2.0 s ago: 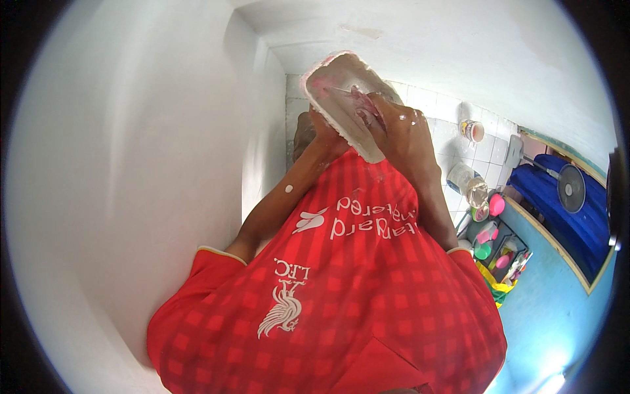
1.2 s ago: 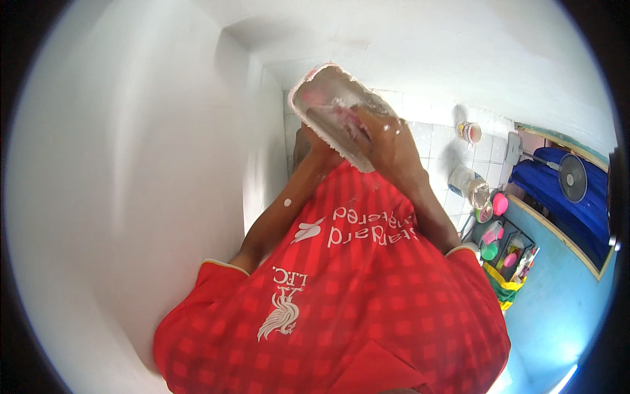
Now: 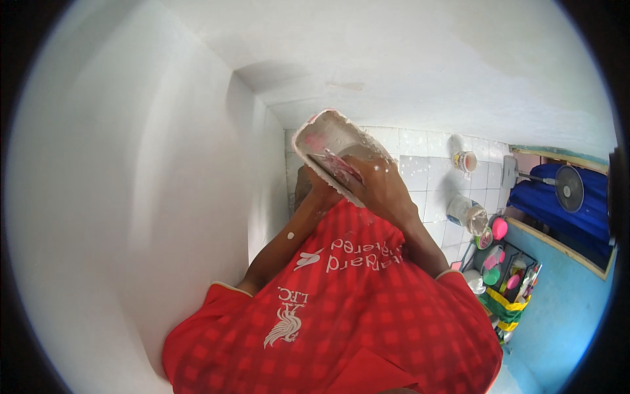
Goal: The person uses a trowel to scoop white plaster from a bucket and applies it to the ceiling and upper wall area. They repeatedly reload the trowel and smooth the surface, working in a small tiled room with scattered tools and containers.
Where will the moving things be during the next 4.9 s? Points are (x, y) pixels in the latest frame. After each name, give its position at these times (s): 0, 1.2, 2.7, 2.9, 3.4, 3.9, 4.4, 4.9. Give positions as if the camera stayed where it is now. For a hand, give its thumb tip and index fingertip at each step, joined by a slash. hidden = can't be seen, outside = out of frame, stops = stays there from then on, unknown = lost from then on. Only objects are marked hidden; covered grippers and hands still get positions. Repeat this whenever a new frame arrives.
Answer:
rectangular plastic plaster tub: (341, 154) (334, 154) (326, 155) (329, 155) (329, 156) (329, 156) (325, 158) (323, 155)
red plastic plaster scraper: (335, 165) (336, 158) (363, 98) (356, 110) (373, 87) (324, 148) (333, 145) (322, 156)
left hand: (309, 149)/(342, 137) (317, 150)/(338, 139) (300, 143)/(326, 133) (301, 145)/(330, 134) (309, 144)/(330, 132) (337, 160)/(342, 140) (315, 152)/(331, 138) (313, 149)/(325, 134)
right hand: (348, 172)/(348, 152) (344, 167)/(344, 151) (365, 107)/(361, 102) (356, 109)/(350, 105) (382, 103)/(372, 96) (332, 163)/(330, 140) (341, 160)/(342, 139) (332, 168)/(334, 153)

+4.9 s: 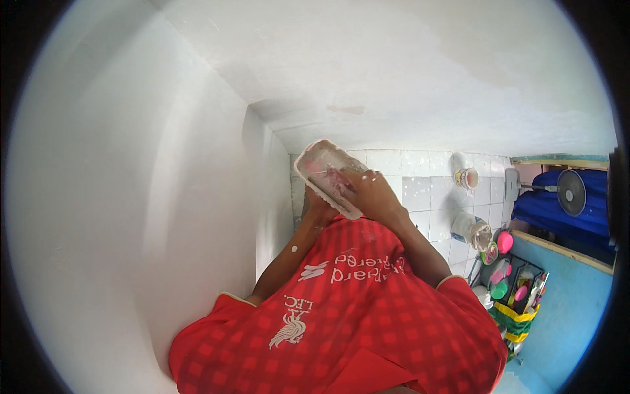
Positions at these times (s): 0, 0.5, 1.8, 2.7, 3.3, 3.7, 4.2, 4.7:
red plastic plaster scraper: (332, 178) (336, 171) (336, 177) (342, 171) (355, 156) (379, 126) (354, 138) (373, 99)
left hand: (323, 171)/(334, 159) (313, 164)/(333, 156) (346, 182)/(346, 163) (335, 174)/(344, 159) (327, 168)/(339, 151) (317, 175)/(335, 156) (303, 168)/(328, 155) (318, 177)/(332, 153)
right hand: (340, 189)/(342, 175) (341, 185)/(342, 168) (345, 185)/(343, 164) (346, 179)/(345, 160) (367, 151)/(364, 143) (388, 135)/(380, 128) (349, 135)/(344, 136) (388, 103)/(378, 99)

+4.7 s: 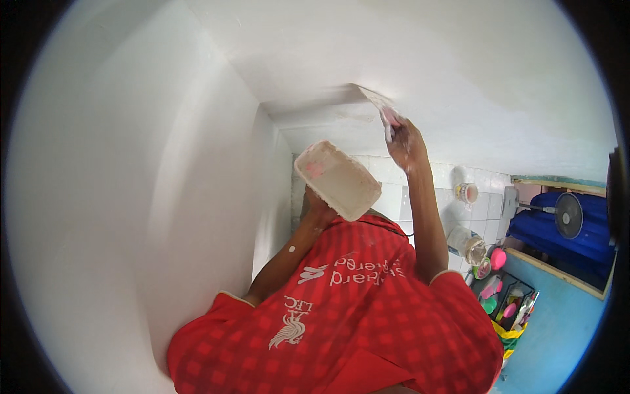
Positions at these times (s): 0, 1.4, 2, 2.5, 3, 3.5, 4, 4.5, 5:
red plastic plaster scraper: (384, 109) (337, 185) (346, 177) (343, 186) (337, 192) (337, 191) (345, 186) (353, 179) (347, 185)
left hand: (325, 182)/(340, 160) (346, 185)/(349, 172) (328, 175)/(343, 165) (326, 176)/(346, 170) (327, 176)/(343, 165) (321, 174)/(338, 167) (344, 186)/(349, 169) (338, 180)/(353, 170) (334, 179)/(349, 170)
right hand: (398, 114)/(388, 109) (341, 192)/(342, 176) (350, 189)/(351, 173) (350, 194)/(350, 182) (347, 197)/(346, 183) (345, 198)/(345, 187) (351, 195)/(351, 182) (357, 190)/(356, 176) (350, 195)/(349, 184)

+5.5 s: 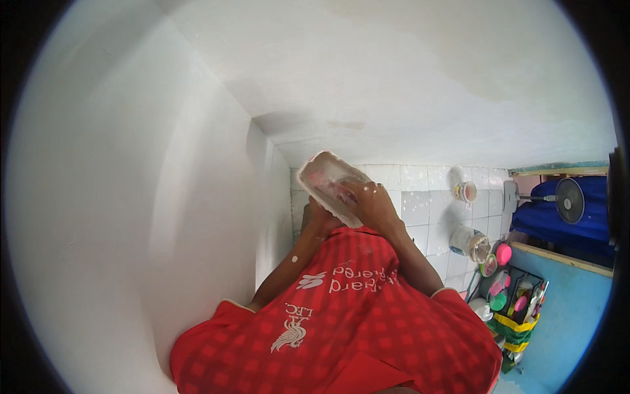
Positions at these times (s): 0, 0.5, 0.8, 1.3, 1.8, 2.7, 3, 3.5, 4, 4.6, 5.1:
rectangular plastic plaster tub: (335, 187) (337, 189) (335, 189) (338, 190) (335, 193) (338, 193) (339, 195) (340, 196) (338, 201) (333, 220) (336, 224)
red plastic plaster scraper: (338, 190) (335, 197) (338, 191) (335, 197) (337, 191) (344, 186) (356, 182) (370, 163) (353, 137) (362, 163) (372, 136)
left hand: (335, 186)/(341, 173) (328, 188)/(346, 180) (316, 180)/(338, 174) (327, 190)/(347, 181) (321, 186)/(342, 177) (320, 181)/(342, 172) (313, 181)/(344, 170) (346, 200)/(345, 180) (338, 201)/(341, 183) (331, 222)/(334, 202) (326, 235)/(337, 202)
right hand: (342, 197)/(341, 185) (341, 204)/(339, 193) (343, 198)/(341, 186) (343, 203)/(341, 190) (344, 200)/(344, 188) (347, 195)/(348, 185) (369, 177)/(364, 175) (378, 165)/(372, 163) (357, 140)/(353, 139) (369, 167)/(363, 163) (388, 147)/(383, 143)

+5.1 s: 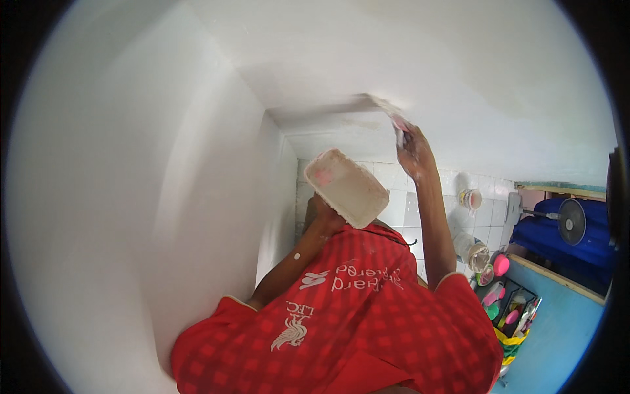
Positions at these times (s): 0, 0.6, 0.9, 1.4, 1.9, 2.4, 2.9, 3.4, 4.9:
rectangular plastic plaster tub: (346, 188) (338, 172) (334, 166) (343, 162) (352, 150) (350, 155) (348, 151) (352, 150) hidden
red plastic plaster scraper: (390, 112) (351, 160) (350, 160) (374, 140) (416, 120) (405, 134) (397, 135) (392, 138) (403, 140)
left hand: (335, 197)/(349, 168) (324, 158)/(340, 153) (312, 156)/(336, 144) (310, 147)/(345, 134) (319, 141)/(355, 129) (312, 145)/(346, 131) (314, 142)/(345, 131) (324, 138)/(354, 128) unknown
right hand: (405, 125)/(400, 121) (363, 168)/(364, 167) (364, 173)/(369, 162) (389, 152)/(390, 150) (430, 135)/(426, 135) (416, 152)/(416, 146) (409, 154)/(405, 146) (406, 152)/(399, 142) (410, 151)/(405, 135)

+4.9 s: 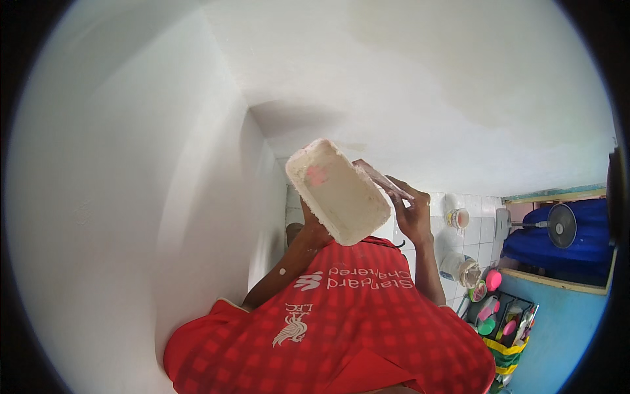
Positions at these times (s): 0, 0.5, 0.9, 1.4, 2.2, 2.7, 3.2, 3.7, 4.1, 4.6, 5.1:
rectangular plastic plaster tub: hidden (338, 190) (337, 189) (336, 193) (347, 199) (348, 187) (349, 180) (360, 196) (355, 197) (364, 203) (352, 197)
red plastic plaster scraper: (382, 180) (374, 182) (395, 167) (341, 188) (347, 214) (360, 193) (364, 179) (363, 199) (371, 196) (382, 196) (363, 206)
right hand: (388, 191)/(383, 175) (377, 197)/(372, 178) (408, 183)/(408, 175) (353, 198)/(353, 183) (353, 224)/(353, 202) (365, 206)/(370, 187) (368, 192)/(373, 173) (369, 209)/(375, 191) (374, 214)/(377, 196) (387, 213)/(388, 199) (372, 218)/(375, 195)

